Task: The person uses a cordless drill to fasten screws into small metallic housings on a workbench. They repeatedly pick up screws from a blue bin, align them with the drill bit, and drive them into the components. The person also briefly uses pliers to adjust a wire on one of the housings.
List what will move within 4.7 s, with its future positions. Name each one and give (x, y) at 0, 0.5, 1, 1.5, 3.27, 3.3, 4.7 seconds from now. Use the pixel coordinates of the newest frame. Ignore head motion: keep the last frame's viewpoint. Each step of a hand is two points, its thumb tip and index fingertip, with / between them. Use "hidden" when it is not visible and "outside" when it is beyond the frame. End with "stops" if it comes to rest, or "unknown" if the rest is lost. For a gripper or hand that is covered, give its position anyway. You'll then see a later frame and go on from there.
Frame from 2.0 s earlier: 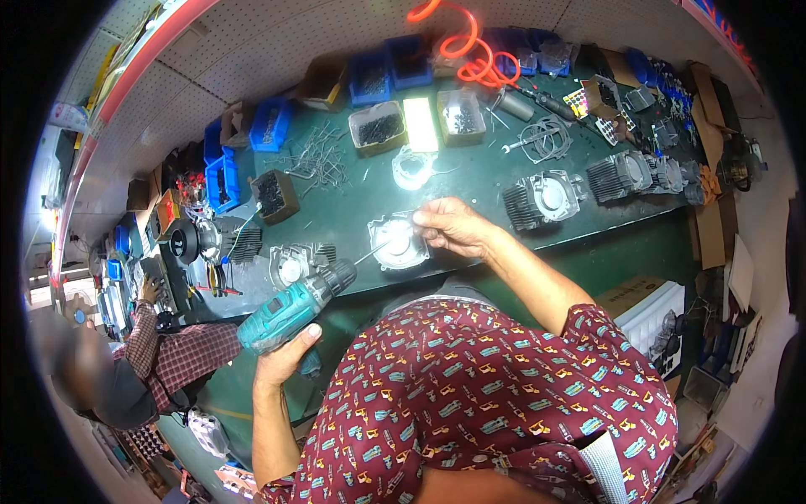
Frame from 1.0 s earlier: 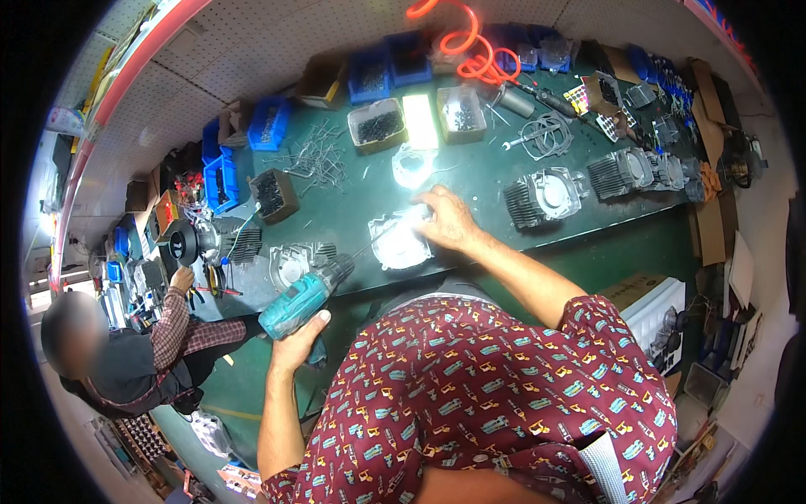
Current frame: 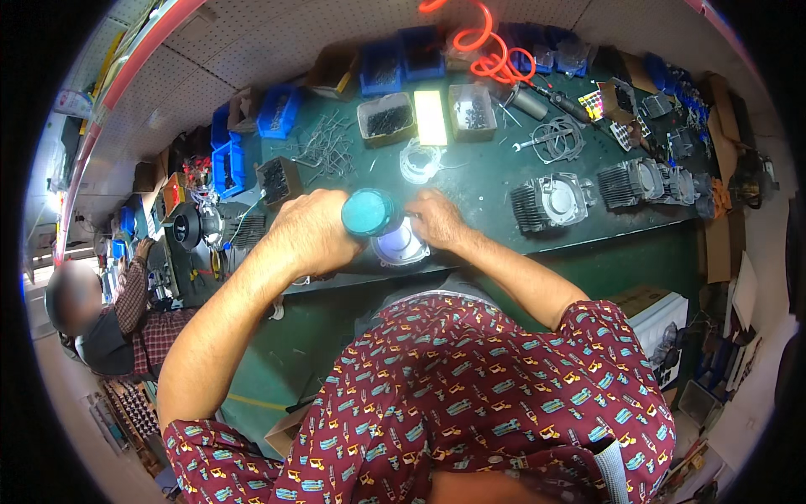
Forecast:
teal cordless drill: (371, 214) (342, 215) (303, 282) (301, 316) (323, 316) (323, 314) (314, 294)
left hand: (352, 246)/(347, 226) (358, 252)/(358, 215) (331, 302)/(317, 274) (327, 332)/(325, 318) (349, 335)/(337, 305) (348, 334)/(338, 305) (341, 311)/(332, 290)
right hand: (413, 220)/(402, 210) (414, 222)/(402, 210) (446, 189)/(435, 182) (416, 209)/(412, 213) (426, 256)/(398, 232) (426, 256)/(398, 232) (424, 184)/(417, 188)

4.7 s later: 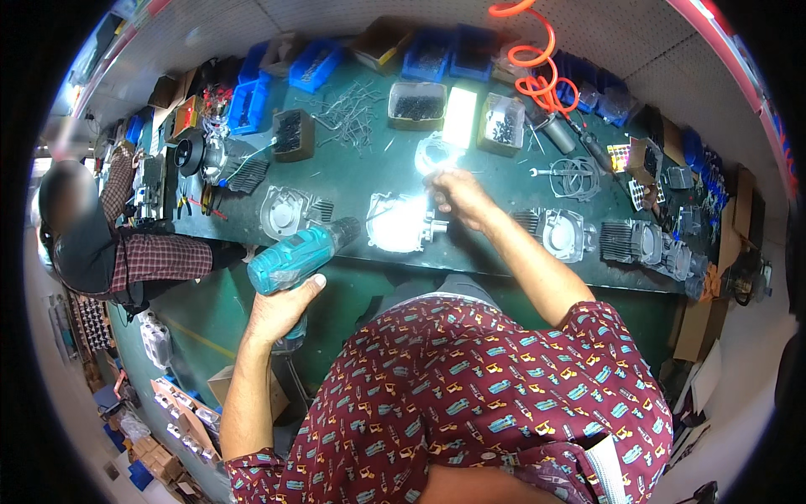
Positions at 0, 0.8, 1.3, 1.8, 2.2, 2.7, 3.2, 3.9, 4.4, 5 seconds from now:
teal cordless drill: (297, 257) (310, 251) (328, 233) (364, 186) (355, 193) (300, 271) (317, 273) (371, 270) (348, 264) (281, 287)
left hand: (319, 281)/(315, 258) (335, 274)/(333, 246) (337, 259)/(330, 227) (347, 219)/(346, 194) (344, 226)/(340, 205) (311, 297)/(302, 274) (327, 300)/(317, 278) (347, 287)/(345, 273) (338, 292)/(331, 270) (312, 302)/(298, 279)
right hand: (434, 180)/(427, 182) (419, 216)/(410, 199) (419, 216)/(407, 199) (418, 216)/(408, 198) (418, 216)/(407, 198) (416, 250)/(394, 211) (421, 249)/(401, 216) (418, 250)/(396, 216) (418, 249)/(395, 214) (402, 208)/(396, 195)

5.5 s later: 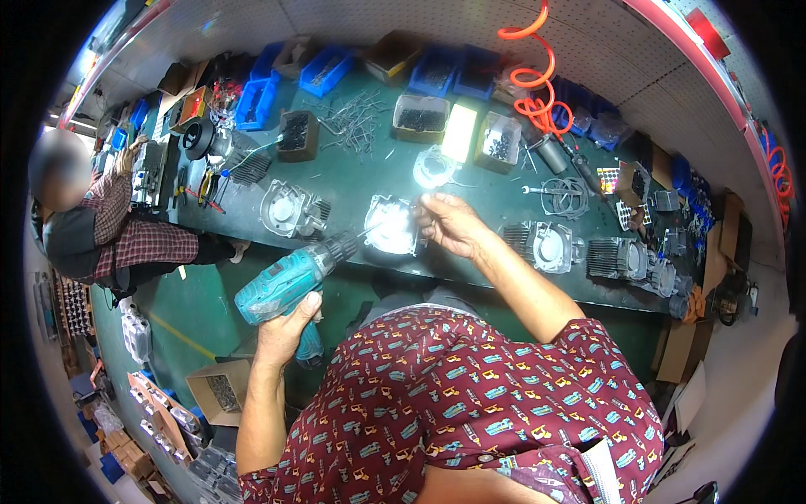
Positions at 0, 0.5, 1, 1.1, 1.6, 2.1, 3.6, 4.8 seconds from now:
teal cordless drill: (287, 282) (286, 294) (287, 267) (292, 266) (305, 268) (334, 264) (301, 285) (303, 288)
left hand: (315, 299)/(315, 291) (313, 312)/(304, 295) (308, 292)/(305, 266) (311, 291)/(310, 263) (318, 295)/(309, 272) (330, 290)/(321, 269) (329, 306)/(323, 292) (322, 303)/(313, 292)
right hand: (426, 196)/(417, 204) (413, 203)/(404, 210) (418, 256)/(388, 219) (416, 254)/(392, 223) (415, 255)/(390, 226) (409, 255)/(388, 228) (430, 195)/(422, 204) (408, 218)/(410, 197)

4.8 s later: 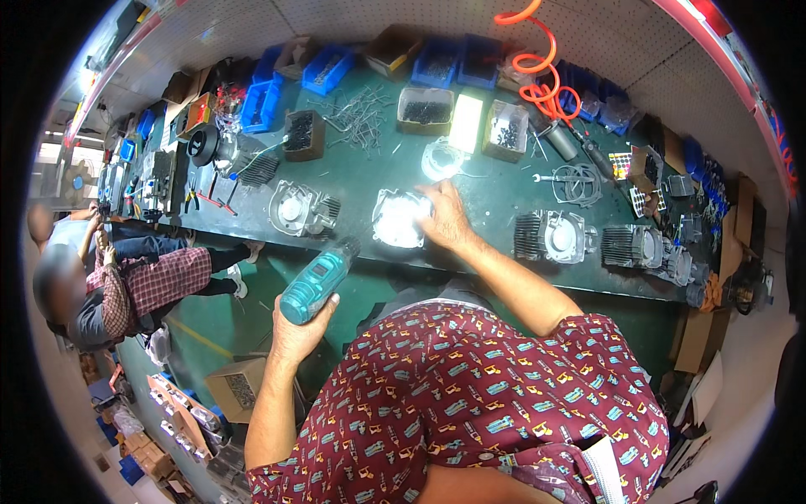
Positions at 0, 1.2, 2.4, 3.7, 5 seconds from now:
teal cordless drill: (315, 285) (333, 226) (326, 266) (302, 273) (388, 238)
left hand: (334, 299)/(324, 288) (323, 252)/(320, 235) (348, 293)/(345, 259) (325, 300)/(325, 285) (374, 267)/(367, 248)
right hand: (418, 212)/(419, 190) (420, 210)/(407, 195) (450, 190)/(435, 172) (443, 217)/(429, 213) (417, 207)/(410, 192)

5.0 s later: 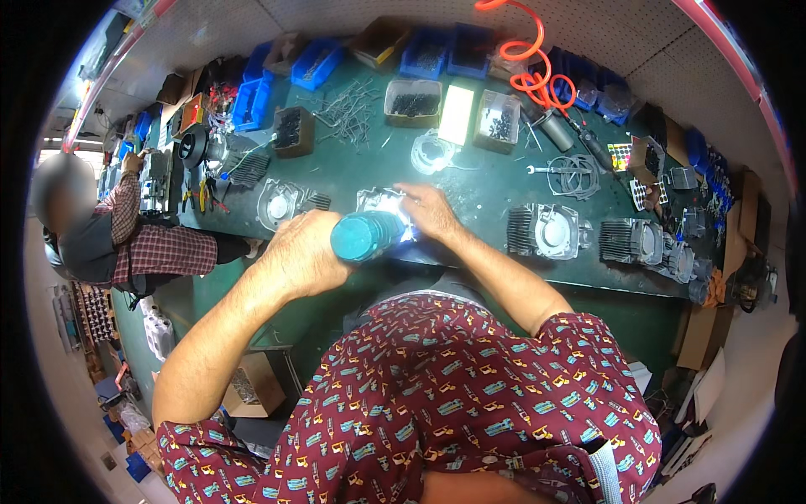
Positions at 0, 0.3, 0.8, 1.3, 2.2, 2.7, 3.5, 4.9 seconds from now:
teal cordless drill: (366, 236) (368, 241) (357, 238) (328, 251) (284, 268) (291, 262) (267, 244) (297, 245)
left hand: (353, 265)/(346, 246) (353, 267)/(348, 248) (351, 262)/(338, 232) (330, 283)/(326, 263) (305, 292)/(301, 264) (308, 284)/(304, 260) (289, 273)/(287, 242) (302, 274)/(298, 254)
right hand: (404, 201)/(397, 186) (403, 201)/(396, 187) (402, 200)/(395, 187) (403, 201)/(396, 185) (399, 200)/(398, 172) (408, 205)/(395, 187) (405, 203)/(394, 187) (382, 222)/(378, 210)

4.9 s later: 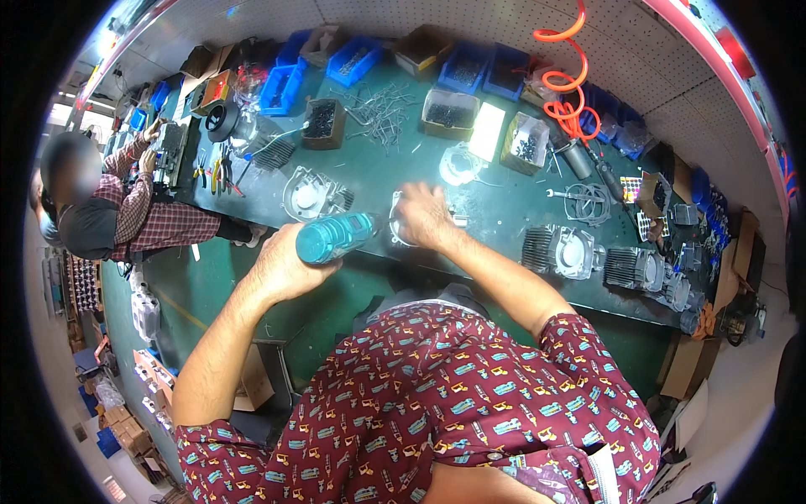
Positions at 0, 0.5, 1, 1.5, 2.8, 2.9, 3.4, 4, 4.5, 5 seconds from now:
teal cordless drill: (334, 237) (365, 203) (356, 208) (332, 210) (261, 272) (262, 274) (259, 261) (254, 255) (243, 227) (267, 207)
left hand: (337, 267)/(333, 246) (338, 229)/(341, 216) (340, 238)/(340, 218) (330, 247)/(335, 218) (272, 283)/(271, 272) (271, 284)/(274, 276) (267, 270)/(271, 264) (266, 264)/(266, 248) (257, 237)/(257, 227) (280, 224)/(285, 219)
right hand: (408, 226)/(405, 213) (406, 227)/(404, 211) (402, 226)/(404, 211) (402, 223)/(404, 213) (361, 75)/(360, 77) (361, 77)/(360, 78) (367, 78)/(367, 79) (365, 78)/(366, 79) (371, 63)/(372, 65) (428, 131)/(426, 132)

